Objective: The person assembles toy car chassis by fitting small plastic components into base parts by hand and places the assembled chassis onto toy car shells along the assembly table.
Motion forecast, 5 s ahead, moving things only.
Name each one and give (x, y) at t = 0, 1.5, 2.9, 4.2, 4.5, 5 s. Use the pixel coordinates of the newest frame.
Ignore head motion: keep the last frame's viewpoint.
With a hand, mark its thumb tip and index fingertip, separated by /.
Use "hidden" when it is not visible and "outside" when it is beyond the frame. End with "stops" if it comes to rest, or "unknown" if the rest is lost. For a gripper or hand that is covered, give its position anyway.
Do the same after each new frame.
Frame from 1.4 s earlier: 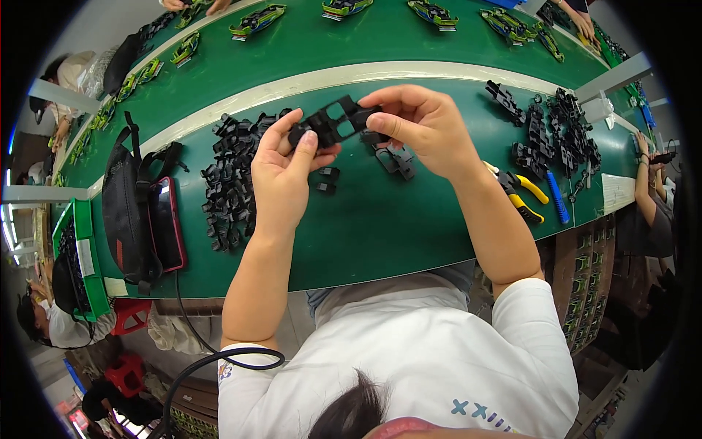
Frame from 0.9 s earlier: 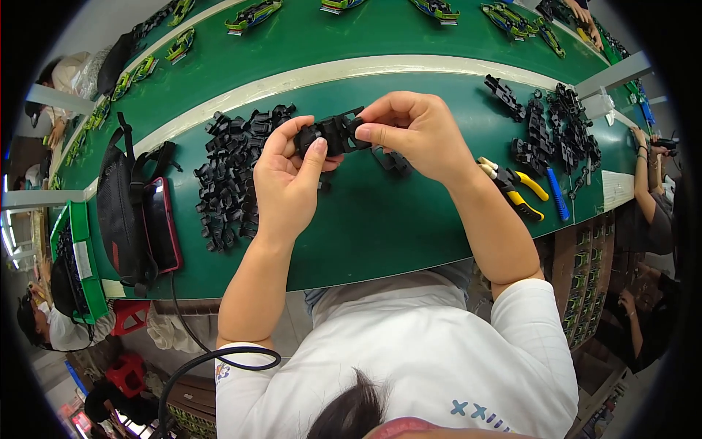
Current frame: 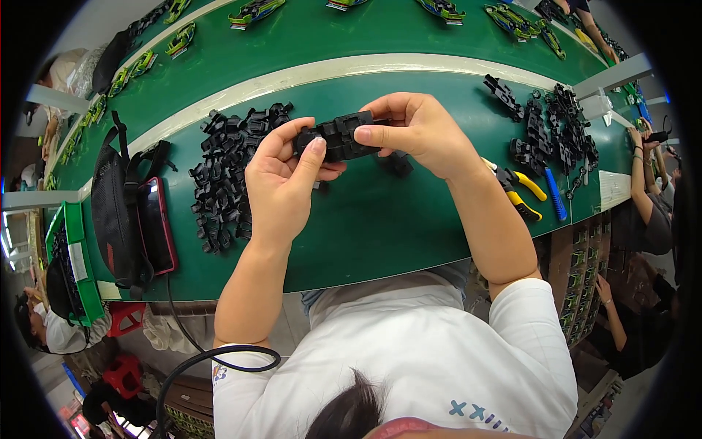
black plastic chassis base: (340, 136) outside hidden hidden hidden hidden
black plastic chassis base: (397, 164) (397, 164) (254, 101) (331, 145) stops
small black seat insert: (320, 180) (320, 180) (320, 180) (350, 144) (342, 146) (343, 147)
left hand: (320, 141)/(314, 122) (264, 154)/(259, 135) (222, 109)/(231, 115) (310, 129)/(315, 120) (306, 126)/(313, 120) (313, 134)/(313, 125)
right hand: (354, 130)/(360, 123) outside (326, 150)/(339, 133) (349, 134)/(363, 123) (340, 129)/(349, 138) (343, 142)/(354, 142)

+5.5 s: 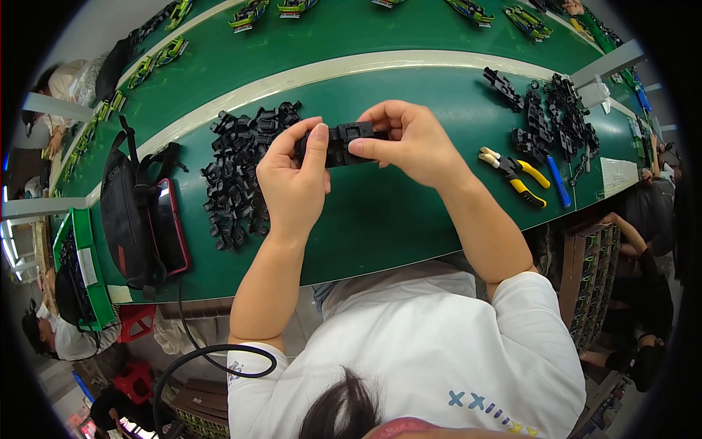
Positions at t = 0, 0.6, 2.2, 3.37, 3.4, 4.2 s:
black plastic chassis base: (340, 144) (305, 135) hidden hidden hidden hidden
small black seat insert: (352, 143) (317, 134) hidden hidden hidden hidden
left hand: (322, 129)/(322, 124) (280, 125)/(273, 115) (287, 110)/(287, 110) (285, 120)/(277, 118) (284, 120)/(276, 117) (294, 125)/(293, 123)
right hand: (354, 145)/(358, 127) (356, 159)/(341, 126) (520, 238)/(521, 238) (467, 237)/(467, 235) (468, 237)/(468, 235) (515, 255)/(517, 247)

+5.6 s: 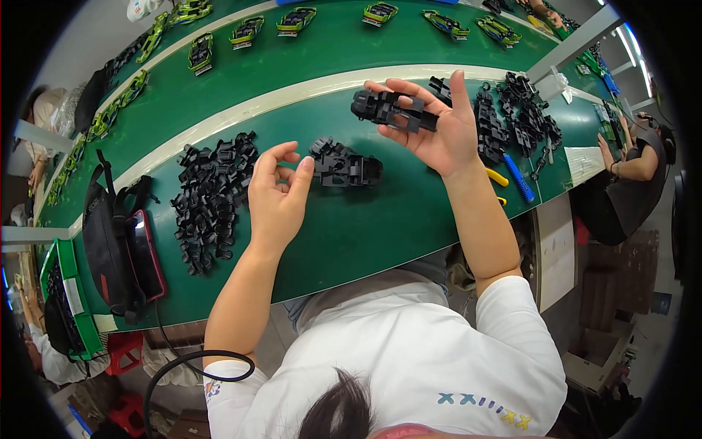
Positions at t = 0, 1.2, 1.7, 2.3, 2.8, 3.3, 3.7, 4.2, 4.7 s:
black plastic chassis base: (393, 111) (187, 134) (197, 133) (202, 130) (209, 131) (282, 156) (297, 160) stops
narrow black plastic piece: hidden (276, 135) (302, 133) (347, 119) (362, 117) stops
small black seat insert: hidden hidden hidden (272, 194) (269, 186) (280, 159) (295, 161) stops
left hand: (308, 163)/(294, 147) (162, 154)/(168, 147) (169, 151)/(176, 144) (173, 148)/(180, 141) (179, 147)/(186, 141) (272, 153)/(271, 139) (282, 160)/(277, 142) stops
right hand: (462, 72)/(387, 83) (288, 131)/(278, 120) (300, 127)/(293, 119) (341, 110)/(341, 96) (294, 185)/(289, 171) (317, 149)/(310, 136) (318, 152)/(315, 139) (312, 148)/(319, 144) (309, 156)/(315, 148)

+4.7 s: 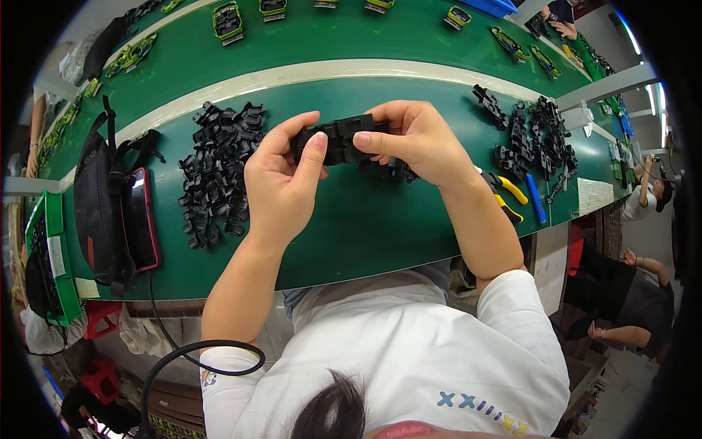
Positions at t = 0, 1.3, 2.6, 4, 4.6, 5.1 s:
black plastic chassis base: (340, 139) (275, 29) hidden hidden hidden hidden
black plastic chassis base: (395, 170) (395, 170) (384, 162) (256, 118) (310, 131) (322, 136)
small black seat insert: (351, 138) (265, 16) hidden hidden hidden hidden
small black seat insert: hidden (274, 126) hidden (333, 94) (324, 124) (328, 133)
left hand: (321, 137)/(316, 118) (199, 122)/(194, 108) (286, 120)/(286, 117) (263, 111)/(250, 91) (283, 116)/(286, 126) (289, 119)/(297, 129)
right hand: (354, 139)/(355, 131) (323, 35)/(327, 23) (404, 186)/(402, 144) (346, 103)/(342, 90) (328, 131)/(330, 132) (326, 127)/(335, 116)

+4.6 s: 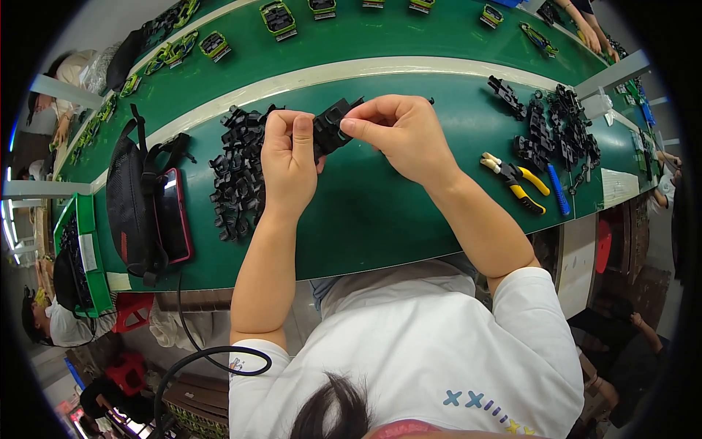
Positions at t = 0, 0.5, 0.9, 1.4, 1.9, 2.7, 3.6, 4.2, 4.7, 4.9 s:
black plastic chassis base: (329, 127) (340, 132) (339, 133) (342, 135) (296, 111) hidden hidden hidden hidden hidden
black plastic chassis base: (396, 144) (396, 144) (396, 144) (396, 144) (396, 144) (396, 144) (231, 106) (322, 119) (330, 121) (333, 123)
small black seat insert: (341, 121) (345, 129) (344, 130) (348, 131) (309, 107) hidden hidden hidden hidden hidden
small black seat insert: hidden hidden hidden hidden hidden (290, 114) (322, 113) (342, 113) (345, 116) (345, 120)
left hand: (303, 115)/(308, 124) (309, 118)/(317, 127) (303, 117)/(311, 131) (299, 113)/(316, 132) (232, 124)/(257, 110) (268, 135)/(270, 125) (201, 113)/(213, 103) (313, 119)/(311, 101) (318, 122)/(316, 104) (315, 121)/(316, 107)
right hand: (346, 127)/(349, 128) (344, 123)/(353, 113) (343, 128)/(350, 117) (352, 117)/(358, 120) (354, 109)/(347, 95) outside (315, 136)/(298, 127) (346, 109)/(348, 112) (345, 115)/(351, 106) (349, 110)/(353, 105)

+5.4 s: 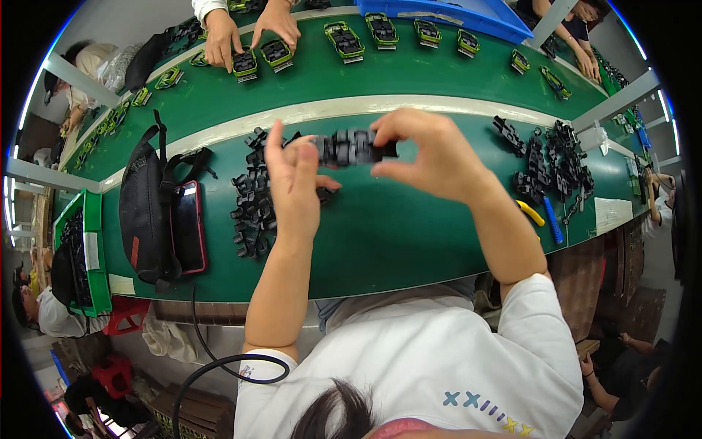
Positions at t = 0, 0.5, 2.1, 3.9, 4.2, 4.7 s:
black plastic chassis base: (351, 148) (313, 17) hidden hidden hidden hidden
bunch of black chassis bases: hidden hidden hidden hidden (502, 283) (566, 256)
left hand: (308, 142)/(294, 124) (342, 182)/(330, 158) (294, 315)/(294, 321) (428, 221)/(425, 224) (441, 213)/(441, 216) (392, 154)/(384, 164)
right hand: (382, 164)/(386, 139) (312, 28)/(323, 16) (383, 314)/(393, 310) (474, 282)/(479, 280) (495, 288)/(496, 286) (558, 284)/(564, 241)

